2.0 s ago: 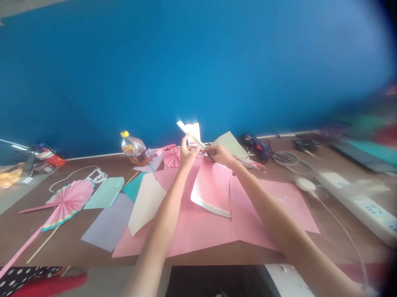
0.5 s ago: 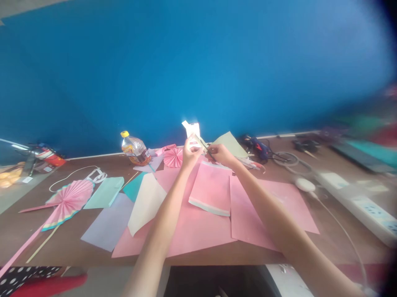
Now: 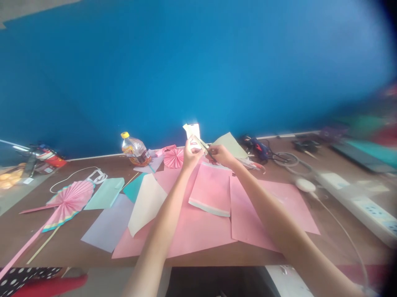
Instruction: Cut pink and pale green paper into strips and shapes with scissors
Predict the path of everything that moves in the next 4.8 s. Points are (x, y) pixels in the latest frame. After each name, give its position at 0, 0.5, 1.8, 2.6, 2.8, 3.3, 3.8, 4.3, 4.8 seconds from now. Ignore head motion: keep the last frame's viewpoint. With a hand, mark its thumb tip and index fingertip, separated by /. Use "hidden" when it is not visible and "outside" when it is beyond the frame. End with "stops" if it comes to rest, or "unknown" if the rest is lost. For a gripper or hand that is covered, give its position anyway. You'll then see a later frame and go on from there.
left hand: (205, 149)/(193, 134) (192, 141)/(192, 134) (195, 142)/(187, 132) (199, 144)/(190, 133) (202, 146)/(192, 133) (203, 146)/(189, 131) (201, 145)/(186, 130) (203, 146)/(189, 130) (205, 147)/(192, 133)

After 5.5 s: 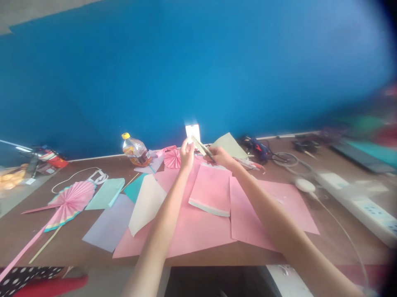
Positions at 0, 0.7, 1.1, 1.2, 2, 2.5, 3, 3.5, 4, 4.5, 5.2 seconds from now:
black-handled scissors: (207, 152) (206, 153) (206, 153) (207, 152) (222, 132) (207, 149) (204, 151) (209, 144) (206, 147) (206, 147) (202, 153)
pale green paper strip: (197, 145) (198, 148) (198, 149) (199, 149) (192, 152) (194, 151) (194, 150) (199, 144) (198, 147) (195, 143) (187, 132)
left hand: (195, 143)/(191, 135) (193, 142)/(191, 140) (195, 144)/(193, 141) (196, 144)/(194, 142) (186, 141)/(186, 143) (189, 142)/(190, 144) (190, 141)/(190, 143) (204, 146)/(205, 148) (200, 145)/(196, 144) (199, 145)/(196, 139) (194, 143)/(185, 131)
right hand: (204, 159)/(205, 158) (204, 161)/(205, 159) (204, 160)/(205, 159) (205, 159)/(204, 157) (220, 142)/(220, 134) (204, 153)/(202, 149) (201, 155)/(200, 149) (205, 150)/(206, 145) (203, 152)/(203, 148) (203, 153)/(204, 148) (199, 157)/(199, 153)

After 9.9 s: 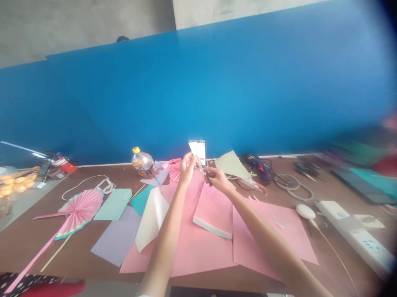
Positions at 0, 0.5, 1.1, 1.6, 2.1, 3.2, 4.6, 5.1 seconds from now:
pale green paper strip: (196, 156) (194, 158) (194, 158) (195, 159) (196, 160) (196, 162) (197, 164) (199, 165)
left hand: (195, 158)/(194, 153) (194, 157)/(195, 161) (194, 159)/(194, 162) (195, 160)/(195, 164) (197, 161)/(197, 164) (193, 160)/(192, 163) (197, 162)/(197, 166) (199, 164)/(198, 167)

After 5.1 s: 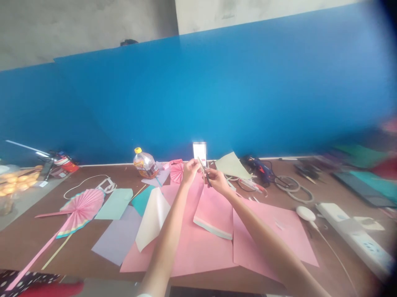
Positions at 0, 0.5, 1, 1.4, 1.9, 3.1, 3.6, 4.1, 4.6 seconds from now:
black-handled scissors: (205, 172) (212, 167) (210, 168) (211, 167) (211, 166) (208, 173) stops
pale green paper strip: (200, 166) (198, 166) (201, 167) (203, 166) (203, 165) (195, 155) (193, 153) stops
left hand: (200, 164)/(199, 168) (196, 162)/(195, 167) (199, 161)/(198, 166) (205, 165)/(203, 166) (206, 166)/(205, 162) (201, 164)/(192, 149) (198, 164)/(190, 148) stops
right hand: (205, 179)/(202, 175) (207, 172)/(207, 170) (205, 175)/(206, 169) (207, 174)/(208, 168) (208, 173)/(209, 167) (205, 176)/(205, 173) (204, 179)/(203, 175) stops

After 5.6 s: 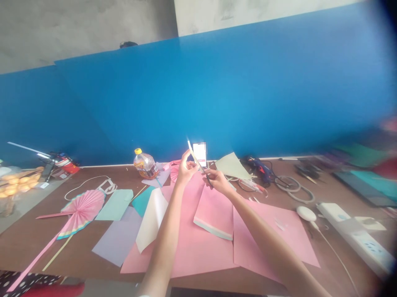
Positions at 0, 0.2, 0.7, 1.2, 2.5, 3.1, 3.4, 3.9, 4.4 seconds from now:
pale green paper strip: (194, 153) (194, 154) (197, 154) (199, 156) (203, 159) stops
left hand: (199, 166)/(190, 149) (200, 166)/(191, 149) (201, 167)/(195, 150) (204, 168)/(198, 150) (209, 169)/(202, 151) stops

